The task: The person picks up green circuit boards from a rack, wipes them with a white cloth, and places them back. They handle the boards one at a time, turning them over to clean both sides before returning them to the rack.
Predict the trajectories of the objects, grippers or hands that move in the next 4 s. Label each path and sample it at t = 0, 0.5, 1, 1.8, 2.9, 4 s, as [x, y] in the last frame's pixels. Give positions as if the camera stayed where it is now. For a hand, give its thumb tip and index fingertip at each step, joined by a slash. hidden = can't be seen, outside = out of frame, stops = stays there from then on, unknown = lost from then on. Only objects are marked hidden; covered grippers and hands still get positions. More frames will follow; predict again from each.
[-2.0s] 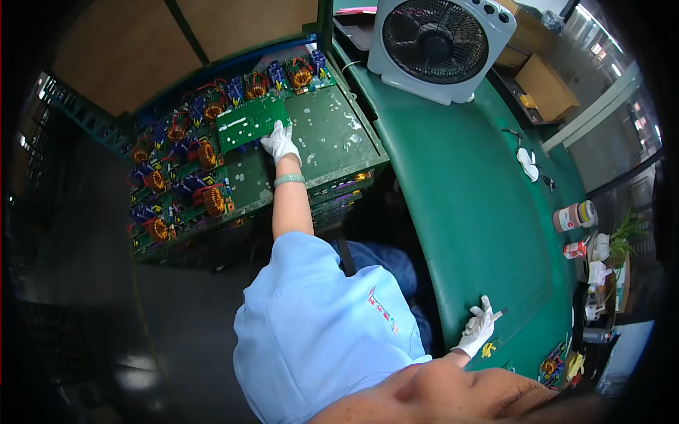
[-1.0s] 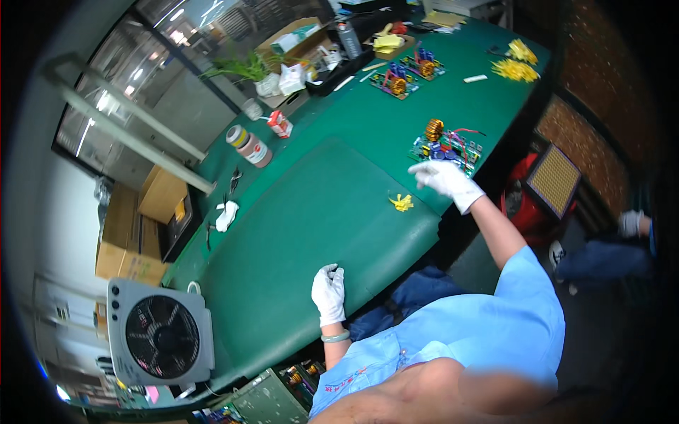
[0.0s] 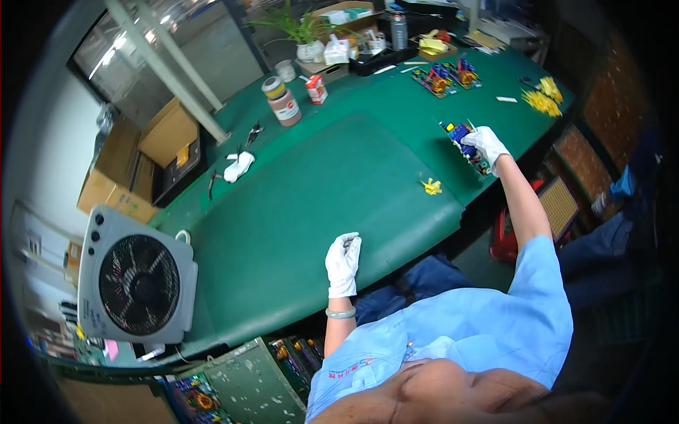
green circuit board with copper coil and blue capacitors: [468, 146] [340, 240] [339, 238] [338, 238] [365, 246] [370, 247]
small metal tweezers: [472, 127] [366, 235] [357, 220] [402, 212] [360, 199] [366, 209]
left hand: [358, 239]/[355, 236] [307, 262]/[300, 257] [343, 233]/[338, 217] [336, 271]/[339, 266] [351, 249]/[333, 234] [351, 247]/[334, 236]
right hand: [463, 142]/[467, 143] [368, 240]/[351, 231] [362, 225]/[351, 218] [390, 227]/[383, 229] [355, 207]/[359, 209] [362, 219]/[371, 217]

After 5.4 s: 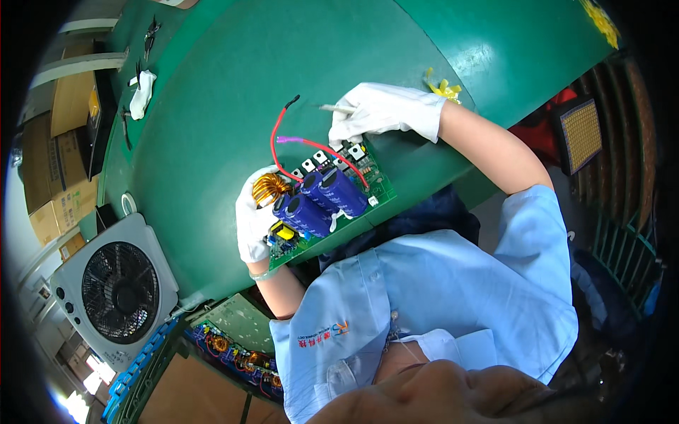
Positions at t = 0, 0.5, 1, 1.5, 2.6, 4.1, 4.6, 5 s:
green circuit board with copper coil and blue capacitors: [324, 201] [327, 204] [333, 208] [336, 194] [310, 164] [328, 196] [320, 199] [317, 196]
small metal tweezers: [337, 108] [353, 115] [387, 123] [426, 104] hidden hidden hidden hidden
left hand: [289, 197]/[274, 169] [289, 200]/[274, 169] [297, 210]/[279, 171] [298, 201]/[273, 173] [314, 228]/[315, 212] [238, 182]/[257, 156] [334, 258]/[258, 171] [328, 239]/[250, 171]
right hand: [330, 140]/[341, 142] [341, 140]/[332, 134] [363, 148]/[352, 140] [395, 126]/[386, 112] [363, 185]/[338, 136] [381, 205]/[346, 145] [382, 205]/[347, 145] [378, 205]/[341, 145]

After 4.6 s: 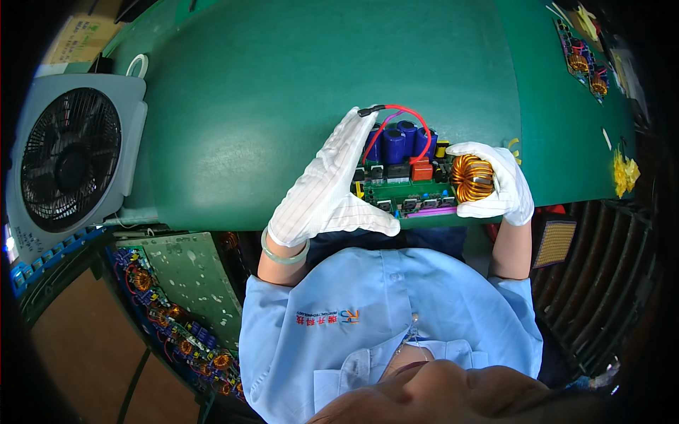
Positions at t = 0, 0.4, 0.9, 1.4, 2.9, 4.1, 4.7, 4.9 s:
left hand: [393, 238]/[367, 116] [396, 217]/[348, 111] [391, 171]/[375, 97] [388, 154]/[391, 105] [368, 151]/[374, 98] [368, 174]/[369, 106] [369, 171]/[376, 105] [368, 170]/[374, 105]

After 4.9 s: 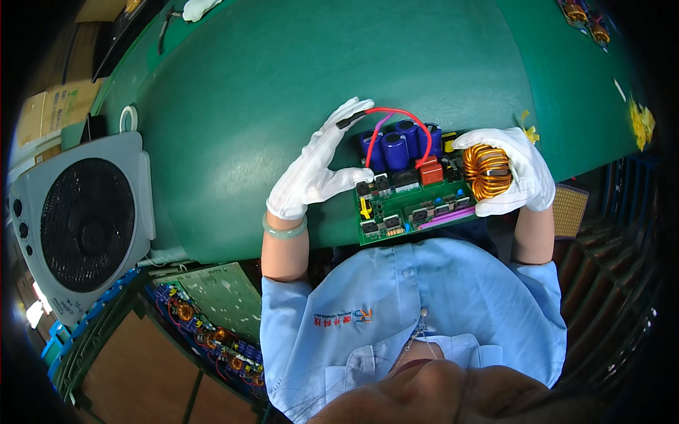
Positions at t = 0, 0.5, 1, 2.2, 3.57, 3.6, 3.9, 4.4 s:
green circuit board with copper coil and blue capacitors: [419, 185] [418, 186] [418, 185] [440, 182] [396, 174] [397, 172] [406, 201] [335, 285]
small metal tweezers: hidden hidden hidden hidden [493, 142] [491, 144] [482, 135] [482, 132]
left hand: [376, 183]/[369, 111] [377, 172]/[366, 107] [386, 185]/[383, 102] [459, 217]/[405, 112] [400, 202]/[396, 175] [399, 200]/[395, 174] [393, 205]/[384, 180] [322, 267]/[291, 252]
right hand: [474, 212]/[463, 145] [480, 213]/[467, 142] [481, 212]/[467, 139] [468, 202]/[457, 143] [471, 135]/[467, 121] [471, 136]/[466, 122] [465, 139]/[462, 127] [464, 134]/[459, 120]

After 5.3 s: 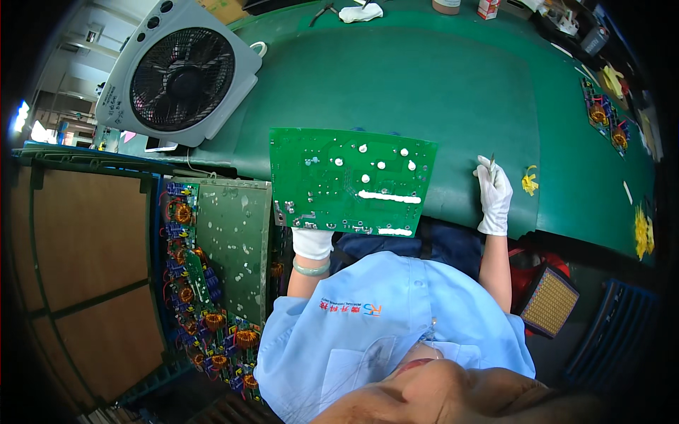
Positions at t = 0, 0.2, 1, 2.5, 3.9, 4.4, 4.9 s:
green circuit board with copper coil and blue capacitors: [351, 181] [350, 180] [229, 198] [205, 215] stops
green circuit board with copper coil and blue capacitors: [596, 107] [596, 107] [596, 107] [596, 107] [602, 110] [577, 109] [430, 124]
small metal tweezers: [492, 169] [494, 169] [501, 160] hidden hidden hidden [442, 198]
left hand: [338, 197]/[327, 177] [338, 196]/[326, 175] [255, 171]/[238, 156] [242, 156]/[217, 159] [457, 122]/[455, 124] [459, 122]/[457, 123] [397, 127]/[386, 112]
right hand: [483, 168]/[482, 159] [483, 168]/[483, 160] [487, 159]/[488, 152] [495, 158]/[494, 152] [597, 116]/[606, 111] [579, 126]/[589, 118] [433, 195]/[433, 176]

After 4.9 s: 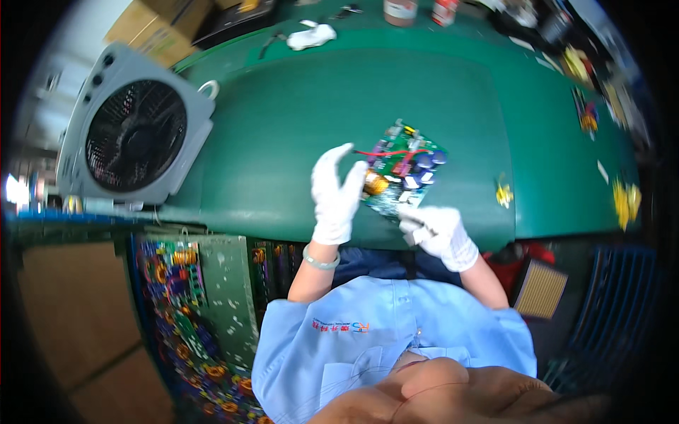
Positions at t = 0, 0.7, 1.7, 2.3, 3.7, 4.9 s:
green circuit board with copper coil and blue capacitors: [400, 170] [403, 196] [434, 205] [414, 204] [417, 195] [422, 189]
small metal tweezers: [418, 231] [425, 198] [478, 223] [482, 224] [409, 178] [449, 175]
left hand: [362, 166]/[349, 151] [370, 185]/[389, 155] [371, 215]/[379, 212] [384, 219]/[391, 211] [402, 207]/[397, 173] [399, 206]/[395, 174]
right hand: [408, 229]/[405, 210] [410, 206]/[415, 202] [465, 233]/[455, 227] [466, 236]/[457, 226] [407, 188]/[413, 186] [446, 186]/[457, 185]

